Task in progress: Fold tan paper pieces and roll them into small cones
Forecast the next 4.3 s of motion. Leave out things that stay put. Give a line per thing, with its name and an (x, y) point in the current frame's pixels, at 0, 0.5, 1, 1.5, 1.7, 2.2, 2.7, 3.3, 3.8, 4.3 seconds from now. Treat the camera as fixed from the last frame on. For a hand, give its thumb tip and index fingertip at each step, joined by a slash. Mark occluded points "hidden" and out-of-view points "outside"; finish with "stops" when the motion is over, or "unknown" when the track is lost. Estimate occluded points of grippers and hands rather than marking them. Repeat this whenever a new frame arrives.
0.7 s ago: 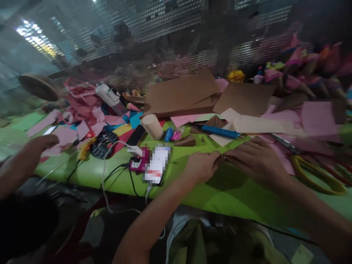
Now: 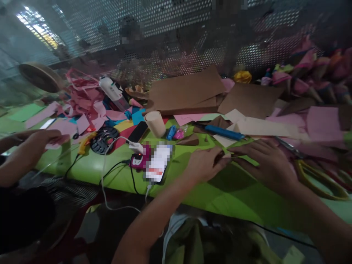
small tan paper piece: (225, 155) (214, 147) (212, 144) (223, 149) (220, 147) (221, 146) (224, 146) (230, 146) (225, 144) (222, 146)
thin wooden stick: (234, 155) (241, 145) (246, 128) stops
left hand: (229, 158)/(221, 157) (208, 143)/(212, 149) (211, 147)/(214, 141) (220, 144)/(218, 145) (216, 141)/(219, 141) (230, 152)/(226, 145) (230, 151)/(219, 150) (231, 151)/(222, 154) (225, 152)/(214, 152) (219, 153)/(220, 137)
right hand: (234, 155)/(227, 151) (252, 145)/(249, 145) (253, 138)/(252, 127) (232, 153)/(232, 153) (231, 153)/(229, 154) (233, 155)/(233, 158) (232, 154)/(228, 156) (234, 152)/(233, 154) (229, 152)/(232, 153) (228, 153)/(230, 148)

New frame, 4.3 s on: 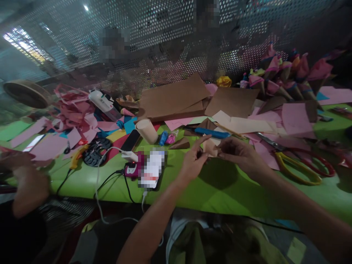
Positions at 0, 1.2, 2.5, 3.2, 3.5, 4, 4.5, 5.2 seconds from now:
small tan paper piece: (211, 147) (210, 162) (207, 161) stops
thin wooden stick: (229, 131) (227, 128) (220, 169) (221, 166) (221, 165) (218, 165) (217, 165) (215, 165)
left hand: (209, 154)/(209, 139) (213, 180)/(216, 169) (207, 174)/(212, 167) (211, 170)/(213, 168) (210, 168)/(212, 167) stops
right hand: (216, 154)/(218, 148) (237, 133)/(234, 132) (226, 170)/(224, 171) (227, 167)/(227, 171) (226, 168)/(221, 166) (223, 165)/(218, 165) (222, 168)/(220, 169) (221, 169)/(221, 171)

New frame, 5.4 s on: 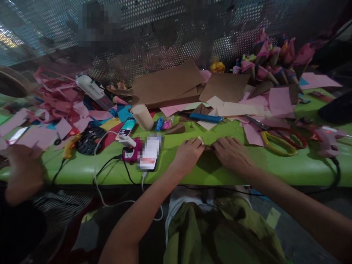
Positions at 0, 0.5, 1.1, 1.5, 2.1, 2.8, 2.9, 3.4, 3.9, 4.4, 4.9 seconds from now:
small tan paper piece: (201, 142) (202, 142) (204, 145) (202, 143) (202, 142) (202, 140) (202, 140) (202, 139) (203, 137) (204, 138) (203, 135)
thin wooden stick: (208, 147) (210, 148) (209, 147) (208, 146) (207, 144) (209, 141) (209, 142) (208, 141) (207, 139) (211, 138) (210, 134)
left hand: (202, 151)/(202, 148) (202, 150)/(203, 150) (201, 148)/(203, 148) (198, 146)/(201, 146) (197, 142)/(199, 144) (197, 141)/(200, 141) (197, 141)/(200, 140) (197, 142)/(201, 138) (197, 140)/(201, 136) (199, 140)/(198, 141) (204, 137)/(202, 143)
right hand: (214, 148)/(214, 151) (215, 147)/(215, 149) (216, 147)/(212, 151) (216, 146)/(211, 150) (213, 145)/(209, 147) (210, 140)/(209, 142) (211, 140)/(209, 141) (212, 142)/(210, 145) (211, 139)/(209, 142) (209, 136)/(207, 139) (210, 134)/(207, 134)

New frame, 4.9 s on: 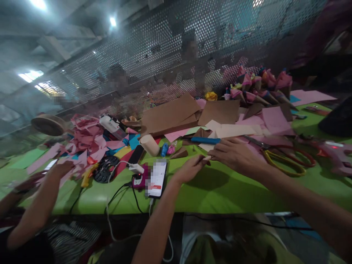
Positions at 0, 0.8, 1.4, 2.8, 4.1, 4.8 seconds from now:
small tan paper piece: (207, 158) (212, 164) (209, 161) (214, 164) (215, 163) (213, 160)
thin wooden stick: (213, 157) (216, 163) (213, 157) (217, 162) (219, 160) (221, 156)
left hand: (207, 160)/(207, 166) (207, 167)/(207, 168) (204, 167)/(204, 166) (209, 167)/(206, 167) (211, 164)/(208, 165) (210, 163)/(205, 164)
right hand: (213, 157)/(210, 157) (215, 159)/(218, 163) (217, 160)/(209, 156) (214, 159)/(218, 165) (215, 156)/(223, 165) (215, 155)/(218, 161)

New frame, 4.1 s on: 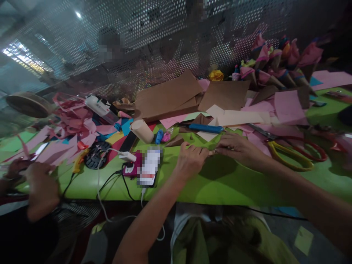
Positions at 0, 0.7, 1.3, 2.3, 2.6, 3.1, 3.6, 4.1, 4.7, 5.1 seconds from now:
small tan paper piece: (212, 153) (210, 149) (202, 147) (210, 144) (205, 147) (207, 148) (208, 153) (204, 149) (204, 145) (203, 146)
thin wooden stick: (217, 151) (220, 146) (236, 117) (230, 128) (230, 128) (230, 128) (230, 128) (230, 128) hidden hidden
left hand: (208, 153)/(204, 154) (206, 152)/(201, 153) (204, 151)/(198, 147) (212, 149)/(208, 149) (202, 146)/(201, 146) (205, 146)/(208, 140) (205, 145)/(203, 145) (202, 142)/(199, 142) stops
right hand: (213, 146)/(220, 155) (214, 145)/(216, 151) (249, 116)/(249, 114) (212, 144)/(215, 146) (212, 147)/(208, 146) (206, 154)/(216, 155) (208, 153)/(213, 159) (210, 149)/(208, 149) (210, 149)/(209, 144) (207, 149)/(205, 148)

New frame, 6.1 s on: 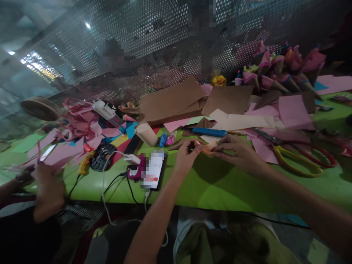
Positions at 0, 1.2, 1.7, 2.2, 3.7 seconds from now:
right hand: (213, 153)/(210, 154) (212, 153)/(220, 156) (215, 148)/(218, 150) (213, 152)/(217, 153) (213, 154)/(214, 152)

